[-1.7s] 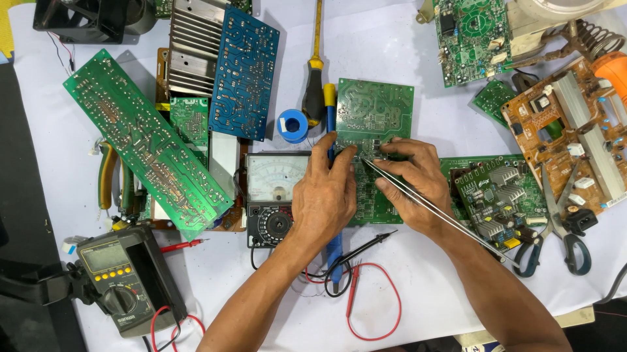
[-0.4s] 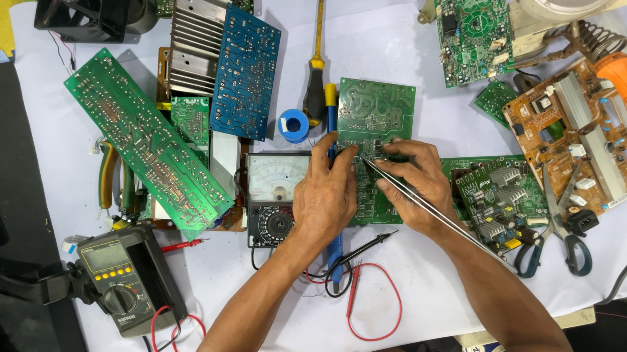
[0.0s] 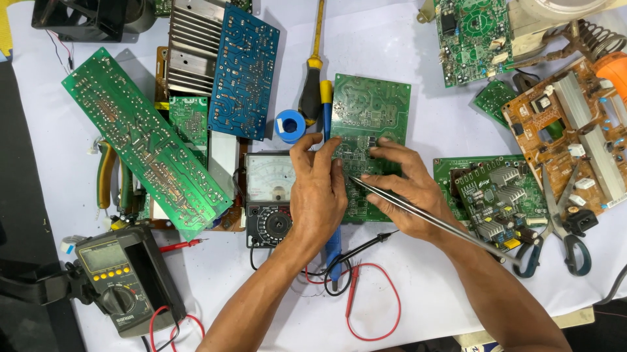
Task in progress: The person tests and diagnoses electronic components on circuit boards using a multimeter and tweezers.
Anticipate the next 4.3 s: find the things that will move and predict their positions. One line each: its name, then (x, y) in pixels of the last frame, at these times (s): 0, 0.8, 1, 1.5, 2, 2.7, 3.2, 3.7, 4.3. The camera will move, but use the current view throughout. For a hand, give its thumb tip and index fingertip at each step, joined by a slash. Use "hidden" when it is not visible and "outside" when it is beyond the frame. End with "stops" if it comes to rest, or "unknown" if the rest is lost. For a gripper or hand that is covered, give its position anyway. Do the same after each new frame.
left hand: (335, 161)/(339, 141) (341, 165)/(345, 146) stops
right hand: (369, 195)/(360, 181) (373, 185)/(366, 168) (374, 183)/(368, 168) (373, 187)/(368, 174) (369, 187)/(364, 173) (377, 178)/(372, 162) (377, 176)/(375, 158) stops

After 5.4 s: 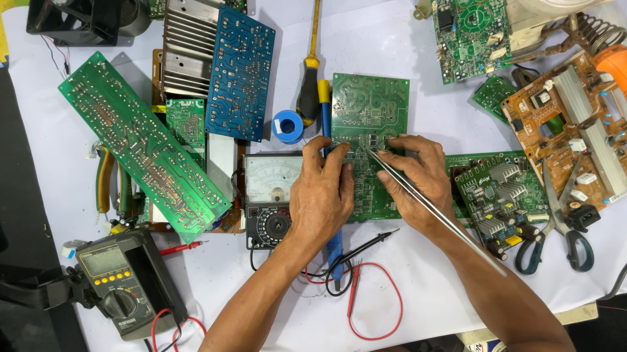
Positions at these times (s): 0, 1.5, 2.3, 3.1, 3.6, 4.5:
long metal tweezers: (436, 211) (434, 211) (435, 209) (427, 211) stops
right hand: (380, 171)/(378, 155) (377, 173)/(374, 154) (378, 173)/(377, 155) (373, 175)/(369, 155) (369, 179)/(364, 158) (377, 172)/(375, 151)

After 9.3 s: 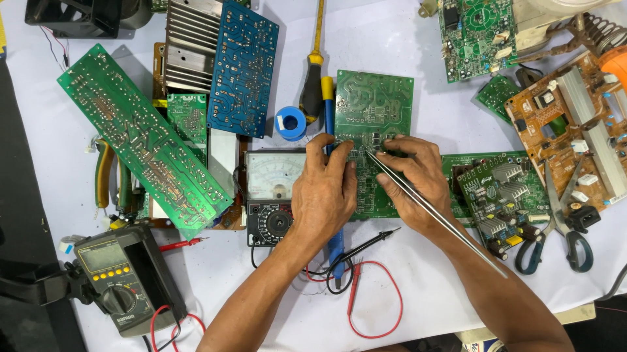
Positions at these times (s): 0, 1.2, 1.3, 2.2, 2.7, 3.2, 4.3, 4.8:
long metal tweezers: (437, 214) (436, 215) (432, 213) (439, 215) (444, 223) (441, 225) (413, 231) (408, 235)
right hand: (378, 174)/(377, 156) (379, 175)/(376, 155) (381, 170)/(380, 150) (387, 169)/(386, 152) (390, 168)/(393, 159) (385, 171)/(386, 161) (378, 175)/(382, 165) (367, 187)/(366, 174)

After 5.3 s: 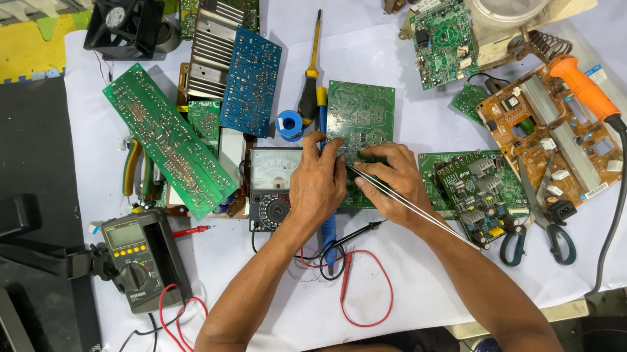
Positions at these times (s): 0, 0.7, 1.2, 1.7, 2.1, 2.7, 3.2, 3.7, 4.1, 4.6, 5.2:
long metal tweezers: (412, 205) (447, 215) (438, 202) (461, 202) (479, 205) (452, 188) (426, 178) (442, 181) (440, 175) (403, 176) (403, 176)
rectangular green circuit board: (359, 145) (359, 145) (359, 145) (359, 145) (360, 131) (359, 136) (362, 132) stops
analog multimeter: (275, 190) (275, 190) (275, 190) (275, 190) (275, 190) (275, 190) (275, 190) (275, 190) (275, 190) (281, 183) (272, 140)
blue desoldering pump: (326, 183) (326, 183) (326, 183) (326, 183) (323, 182) (318, 204) (334, 207) (333, 202) stops
red and black test leads: (346, 266) (346, 266) (346, 266) (346, 266) (346, 266) (346, 266) (346, 266) (346, 266) (346, 266) (346, 266) (329, 270)
left hand: (339, 156)/(341, 141) (334, 155)/(339, 141) (323, 191)/(318, 174) (346, 221)/(323, 163) (332, 212)/(303, 165) (327, 236)/(295, 189) (333, 205)/(330, 186) (312, 146)/(317, 135) (291, 144)/(287, 116) (313, 204)/(275, 155) (305, 167)/(229, 107)
right hand: (357, 177)/(355, 166) (361, 172)/(361, 166) (362, 168)/(362, 161) (360, 169)/(360, 160) (381, 156)/(380, 145) (382, 150)/(381, 141) (386, 142)/(389, 131) (373, 153)/(375, 144) (376, 145)/(380, 134) (424, 136)/(417, 119) (325, 201)/(280, 192)

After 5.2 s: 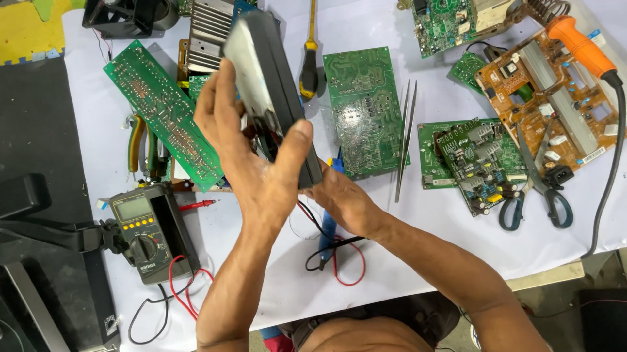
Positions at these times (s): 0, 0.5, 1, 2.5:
analog multimeter: (271, 101) (217, 51) (243, 71) (307, 189)
red and black test leads: (331, 244) (315, 195) (323, 159) (352, 225)
left hand: (305, 129)/(227, 68) (257, 28)/outside (279, 83)/(215, 14) (289, 155)/(269, 133)
right hand: (326, 170)/(281, 164) (303, 190)/(303, 194) (350, 164)/(320, 176) (347, 193)/(353, 164)

